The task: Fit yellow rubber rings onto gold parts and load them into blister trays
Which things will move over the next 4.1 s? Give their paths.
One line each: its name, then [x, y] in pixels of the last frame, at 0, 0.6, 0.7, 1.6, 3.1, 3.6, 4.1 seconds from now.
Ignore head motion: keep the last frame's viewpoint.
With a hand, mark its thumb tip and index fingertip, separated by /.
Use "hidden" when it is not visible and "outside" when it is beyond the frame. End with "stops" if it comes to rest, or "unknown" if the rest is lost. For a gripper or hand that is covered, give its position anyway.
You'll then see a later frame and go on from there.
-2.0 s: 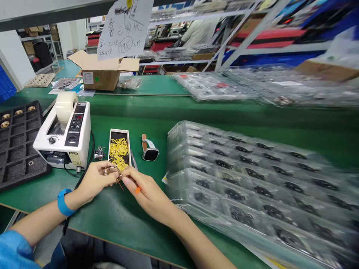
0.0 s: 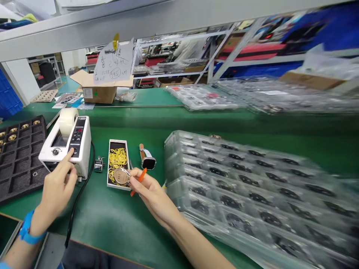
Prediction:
orange stick tool: [140, 180] [134, 182] [135, 182] [134, 182] [164, 137] [125, 120] [119, 118]
rose-gold watch case: [122, 176] [123, 183] [124, 184] [124, 183] [113, 122] [116, 121] [126, 134]
left hand: [74, 170]/[75, 177] [120, 180]/[118, 190] [119, 181]/[118, 190] [116, 180]/[112, 188] [18, 138]/[12, 143] unknown
right hand: [129, 176]/[130, 183] [127, 181]/[128, 188] [128, 181]/[128, 188] [126, 180]/[128, 189] [150, 139]/[149, 142] [124, 127]/[126, 123] [116, 122]/[118, 122]

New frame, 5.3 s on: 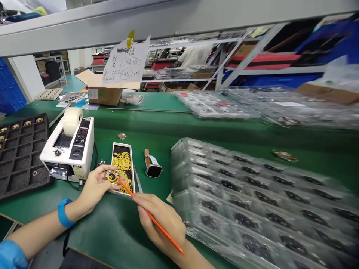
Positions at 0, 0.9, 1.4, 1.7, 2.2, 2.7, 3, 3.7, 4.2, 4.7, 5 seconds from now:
orange stick tool: [150, 215] [154, 196] [151, 200] [145, 239] [169, 221] [162, 212] [135, 196] [148, 186] [176, 210] [231, 183] [218, 182]
rose-gold watch case: [111, 177] [118, 181] [118, 178] [113, 176] [113, 182] [115, 184] [119, 186] [110, 174] [109, 175] [112, 175] [113, 177]
left hand: [115, 184]/[117, 170] [117, 179]/[127, 173] [115, 178]/[124, 171] [121, 181]/[119, 170] [124, 184]/[121, 177] [126, 186]/[124, 180] [124, 196]/[129, 179] [115, 181]/[116, 167] [114, 178]/[115, 167] [113, 181]/[116, 166] [113, 184]/[117, 166]
right hand: [142, 205]/[129, 200] [145, 192]/[136, 198] [141, 198]/[131, 202] [133, 223]/[121, 221] [153, 208]/[142, 203] [149, 196]/[137, 197] [129, 188]/[125, 188] [132, 184]/[139, 194] [172, 192]/[161, 188] [235, 185]/[222, 185] [234, 185]/[231, 191]

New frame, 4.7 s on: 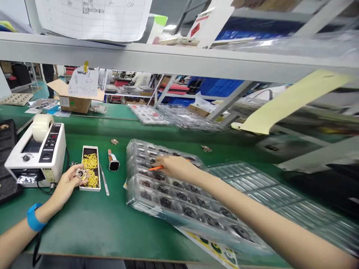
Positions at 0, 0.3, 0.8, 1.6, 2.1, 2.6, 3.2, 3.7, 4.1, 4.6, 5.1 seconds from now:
orange stick tool: [157, 168] [151, 169] [152, 168] [99, 173] [102, 171] [101, 174] [99, 174] [101, 189] [94, 185] [96, 184] [100, 188]
rose-gold watch case: [81, 174] [82, 176] [82, 175] [83, 178] [88, 177] [88, 178] [86, 178] [81, 178] [83, 179] [87, 178] [84, 182]
left hand: [82, 179]/[85, 166] [82, 181]/[85, 166] [82, 178]/[86, 167] [89, 180]/[89, 181] [91, 180]/[94, 166] [92, 182]/[94, 170] [90, 177]/[90, 173] [88, 177]/[82, 177] [91, 179]/[85, 174] [92, 180]/[84, 174] [88, 184]/[89, 179]
right hand: [159, 169]/[153, 170] [158, 169]/[158, 174] [156, 169]/[159, 173] [89, 174]/[92, 180] [90, 175]/[92, 179] [92, 175]/[92, 180] [89, 175]/[90, 179] [91, 182]/[83, 181] [90, 178]/[85, 176] [90, 179]/[87, 178] [90, 184]/[87, 181]

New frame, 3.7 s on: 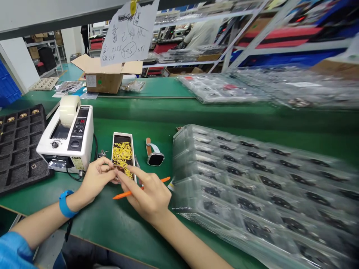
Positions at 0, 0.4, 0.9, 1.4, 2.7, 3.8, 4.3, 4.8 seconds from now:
orange stick tool: [141, 188] [133, 183] [135, 182] [140, 187] [140, 187] [144, 181] [157, 199] [155, 173]
rose-gold watch case: [114, 171] [116, 173] [121, 172] [117, 176] [115, 176] [124, 177] [125, 172] [127, 167]
piece of clear tape: hidden hidden hidden hidden hidden hidden [58, 167] [95, 153]
left hand: [123, 171]/[115, 169] [128, 174]/[118, 166] [128, 175]/[117, 165] [123, 179]/[124, 173] [123, 175]/[116, 175] [117, 173]/[128, 167] [54, 167]/[60, 175] [83, 153]/[83, 160]
right hand: [127, 177]/[117, 175] [126, 174]/[119, 169] [126, 174]/[122, 172] [126, 180]/[122, 176] [125, 175]/[121, 180] [127, 167]/[129, 183] [128, 181]/[132, 189] [136, 169]/[133, 173]

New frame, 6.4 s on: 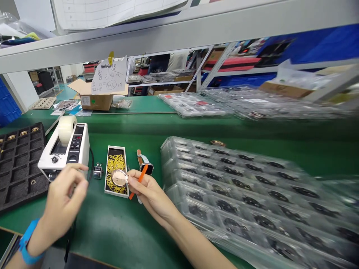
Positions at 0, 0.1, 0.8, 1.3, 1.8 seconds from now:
left hand: [86, 179]/[84, 191] [99, 183]/[97, 194] [116, 179]/[112, 190] [115, 180]/[111, 189] [118, 184]/[122, 180]
right hand: [128, 176]/[127, 182] [128, 177]/[127, 183] [124, 181]/[124, 188] stops

